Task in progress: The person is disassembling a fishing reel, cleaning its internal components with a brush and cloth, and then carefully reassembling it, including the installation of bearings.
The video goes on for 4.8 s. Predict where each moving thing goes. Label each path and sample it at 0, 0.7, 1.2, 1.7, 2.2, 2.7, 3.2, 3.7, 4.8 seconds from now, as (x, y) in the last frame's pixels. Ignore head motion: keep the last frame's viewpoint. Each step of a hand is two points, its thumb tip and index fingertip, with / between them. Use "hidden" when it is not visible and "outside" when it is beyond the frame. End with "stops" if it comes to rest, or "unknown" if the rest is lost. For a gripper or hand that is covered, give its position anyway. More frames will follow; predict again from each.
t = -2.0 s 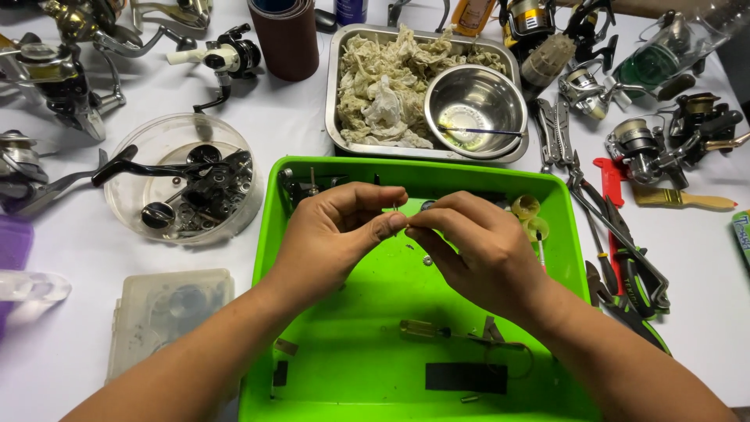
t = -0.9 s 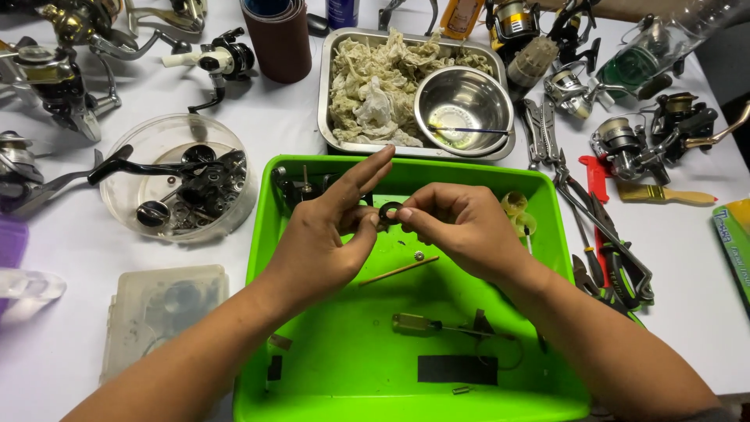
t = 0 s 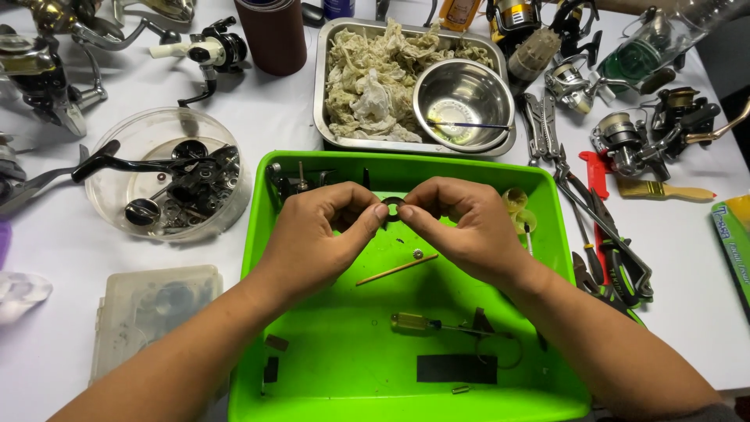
left hand: (377, 205)/(386, 212) (374, 204)/(380, 211) (387, 217)/(395, 204) (374, 210)/(381, 200) (381, 214)/(389, 199) (387, 216)/(389, 182) (388, 216)/(389, 174) (389, 216)/(389, 173) (381, 218)/(392, 183)
right hand: (403, 207)/(400, 207) (414, 197)/(403, 181) (403, 213)/(398, 229) (418, 192)/(409, 187) (408, 207)/(401, 199) (411, 207)/(405, 197) (427, 196)/(415, 169) (429, 194)/(415, 166) (405, 215)/(397, 173)

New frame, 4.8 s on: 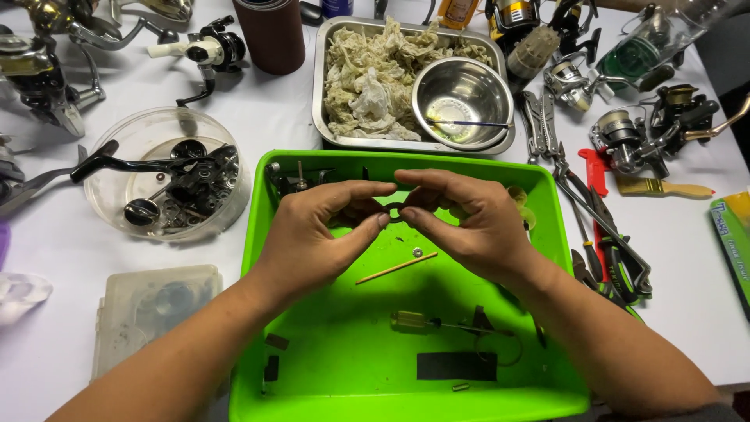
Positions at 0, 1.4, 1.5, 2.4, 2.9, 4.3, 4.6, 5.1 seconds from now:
flat metal ring washer: (395, 212) (443, 311) stops
small round black reel part: (420, 208) (420, 208) (420, 208) (418, 205) (420, 217) (385, 180) (398, 180) (426, 75)
left hand: (381, 218)/(392, 183) (321, 163)/(294, 97) (279, 154)/(332, 121) (369, 204)/(390, 180) (392, 225)/(399, 180) (380, 204)/(376, 167) (391, 204)/(391, 169) (423, 102)/(424, 66)
right hand: (406, 215)/(397, 172) (484, 205)/(458, 187) (489, 210)/(438, 166) (417, 214)/(415, 192) (417, 232)/(416, 194) (491, 182)/(478, 174) (527, 131)/(523, 123) (488, 138)/(484, 131)

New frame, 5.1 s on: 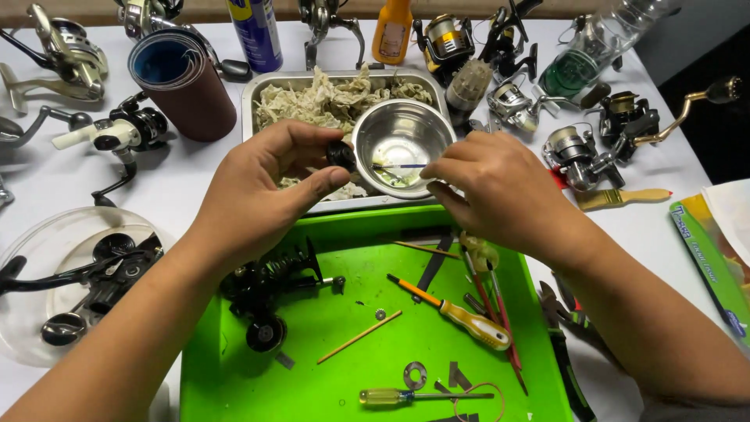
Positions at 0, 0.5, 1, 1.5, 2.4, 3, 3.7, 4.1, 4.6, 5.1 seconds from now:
thin blue paintbrush: (407, 166) (402, 165) (412, 153) (411, 116) (376, 145) (386, 132) (389, 157) (394, 150) (428, 160) (409, 151)
left hand: (345, 179)/(343, 138) (342, 175)/(342, 141) (343, 178)/(346, 144) (347, 180)/(354, 147) (349, 184)/(359, 148) (350, 187)/(361, 149) (347, 182)/(357, 147) (348, 182)/(357, 147) (342, 179)/(353, 137) (343, 182)/(348, 141)
right hand: (430, 189)/(425, 182) (414, 173)/(416, 169) (429, 148)/(430, 155) (432, 111)/(429, 106) (390, 136)/(384, 138) (412, 121)/(408, 121) (410, 153)/(408, 150) (419, 147)/(418, 141) (434, 161)/(433, 138) (432, 246)/(444, 258)

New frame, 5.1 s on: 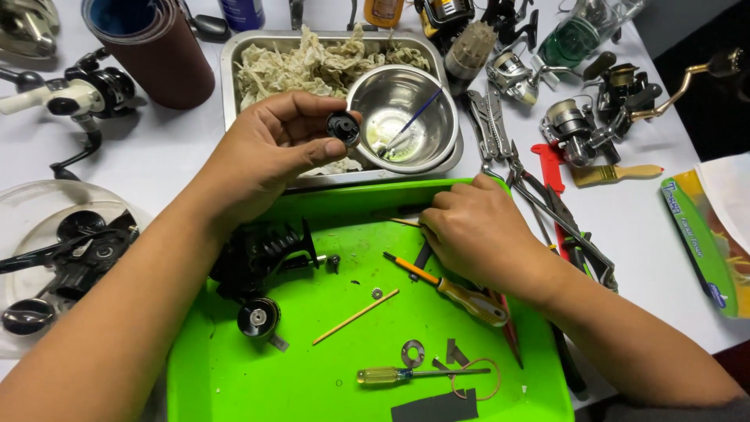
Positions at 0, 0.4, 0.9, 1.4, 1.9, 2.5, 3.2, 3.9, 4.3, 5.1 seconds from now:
small round black reel part: (342, 128) (346, 129) (351, 139) (352, 142) stops
thin pointed wooden stick: (410, 223) (416, 177) (431, 66) (415, 88) (410, 105) (407, 125) (412, 100) (412, 109) (422, 94) (431, 91)
left hand: (340, 153)/(344, 108) (343, 154)/(353, 103) (350, 162)/(359, 121) (350, 167)/(360, 123) (354, 170)/(362, 128) stops
right hand: (430, 223)/(443, 235) (450, 180)/(446, 177) (402, 102)/(406, 83) (389, 122)/(392, 106) (382, 133)/(385, 117) (374, 144)/(386, 130) (382, 130)/(394, 122) (374, 132)/(390, 125) (395, 123)/(389, 100) (406, 115)/(397, 83)

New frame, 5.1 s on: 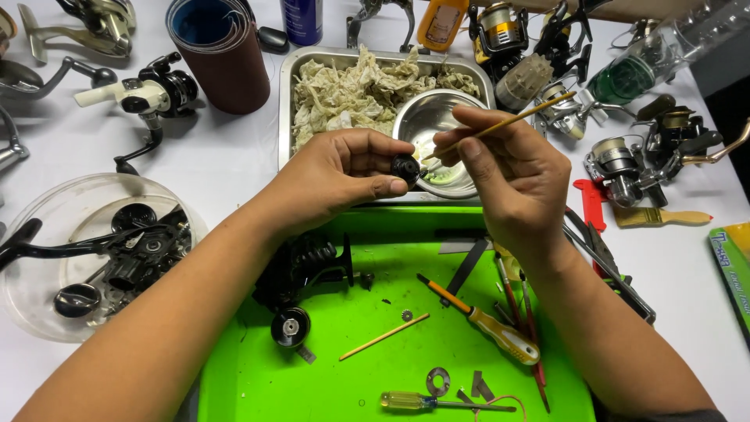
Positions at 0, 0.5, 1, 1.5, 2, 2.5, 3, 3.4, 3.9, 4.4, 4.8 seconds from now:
thin pointed wooden stick: (497, 127) (469, 134) (454, 136) (451, 147) (446, 132) (446, 149) (449, 142) (447, 136) (458, 128) (451, 148) (455, 152)
right hand: (465, 146)/(459, 114) (437, 157)/(435, 122) (421, 162)/(420, 136) (414, 166)/(423, 152) (417, 157)/(410, 136) (411, 169)/(417, 156) (415, 160)/(428, 157) (416, 160)/(412, 137) (422, 154)/(427, 134) (412, 164)/(424, 154) (415, 167)/(424, 162)

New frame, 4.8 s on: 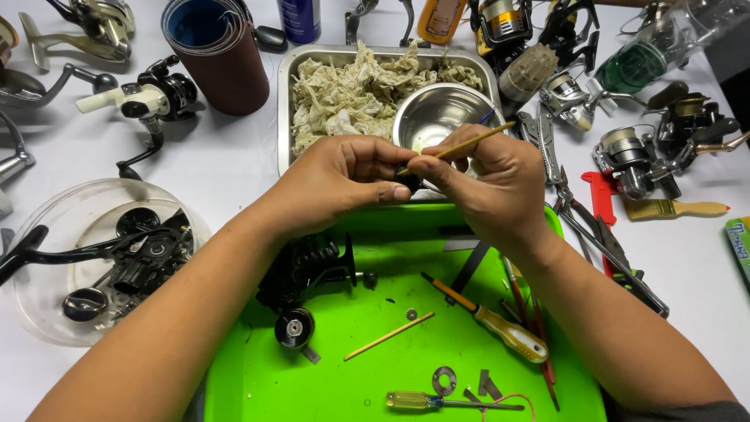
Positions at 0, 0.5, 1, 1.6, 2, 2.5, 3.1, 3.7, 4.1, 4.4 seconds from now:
small round black reel part: (408, 178) (408, 177) (409, 176) (408, 173) (408, 168) (408, 167) (406, 166) (411, 151) (411, 148) (334, 168)
thin pointed wooden stick: (457, 148) (458, 153) (466, 146) (470, 149) (486, 131) (480, 136) (471, 136) (481, 103) (537, 230) (433, 342)
left hand: (406, 198)/(420, 161) (405, 198)/(419, 159) (405, 197)/(419, 158) (406, 197)/(419, 157) (405, 192)/(417, 151) (404, 189)/(416, 151) (404, 187)/(416, 149) (412, 173)/(428, 131) (409, 179)/(425, 120) (337, 202)/(337, 135)
right hand: (417, 165)/(426, 159) (417, 169)/(418, 157) (426, 163)/(426, 134) (430, 164)/(432, 142) (451, 151)/(452, 112) (444, 155)/(445, 119) (434, 157)/(431, 124) (441, 136)/(437, 99) (503, 266)/(512, 215) (455, 369)/(464, 362)

